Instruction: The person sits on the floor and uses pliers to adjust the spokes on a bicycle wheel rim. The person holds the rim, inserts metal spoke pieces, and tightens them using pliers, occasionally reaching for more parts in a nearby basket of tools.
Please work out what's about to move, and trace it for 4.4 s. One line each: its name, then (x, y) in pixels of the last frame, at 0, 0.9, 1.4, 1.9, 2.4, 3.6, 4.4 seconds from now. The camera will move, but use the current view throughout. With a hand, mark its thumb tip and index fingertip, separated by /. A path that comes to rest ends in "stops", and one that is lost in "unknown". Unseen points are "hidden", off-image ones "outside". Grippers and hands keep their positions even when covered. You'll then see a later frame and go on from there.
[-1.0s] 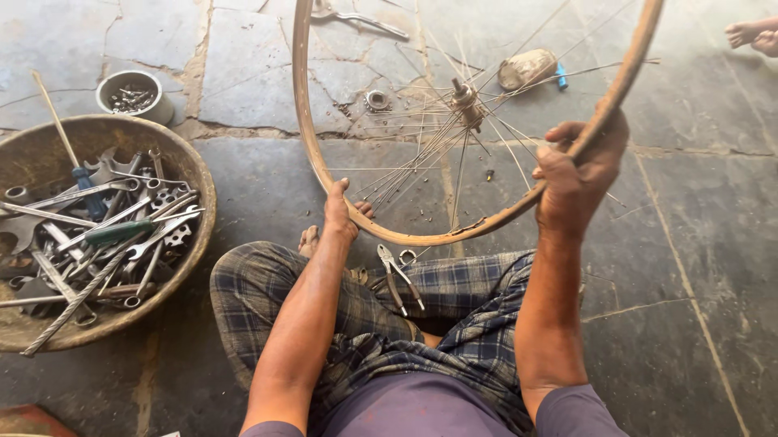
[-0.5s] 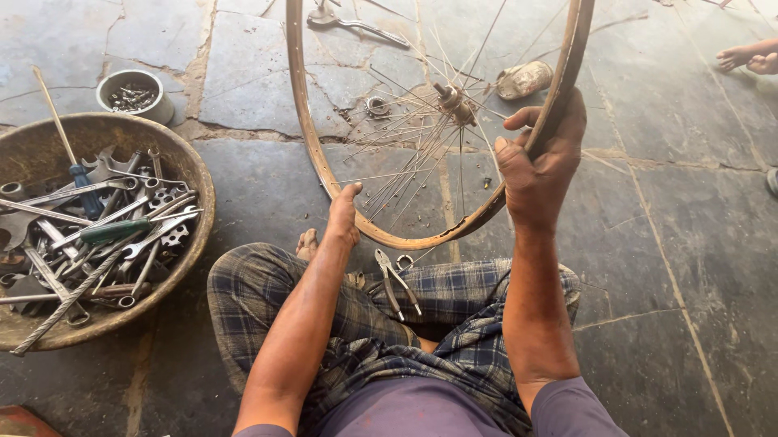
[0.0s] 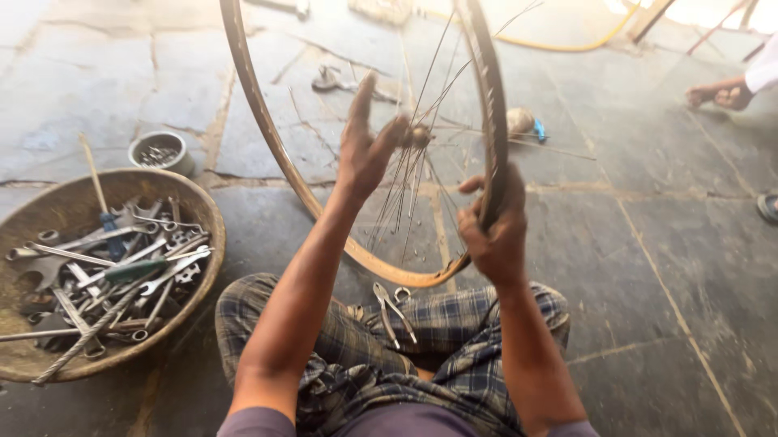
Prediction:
rusty bicycle wheel with hub and loose spokes: (383, 121) (336, 134) (332, 157) (329, 148) (328, 137) (364, 135) (297, 131)
metal pliers: (391, 312) (391, 312) (391, 312) (399, 316) (452, 277) (578, 215) (564, 253)
left hand: (401, 121)/(369, 78) (348, 22)/(373, 62) outside/(310, 35) outside/(293, 17) outside/(293, 5) (363, 4)/(362, 20) outside/(418, 14)
right hand: (465, 215)/(499, 155) (443, 225)/(472, 176) (453, 241)/(456, 238) (374, 310)/(396, 298) (452, 256)/(449, 254) (547, 273)/(552, 209) (592, 242)/(533, 262)

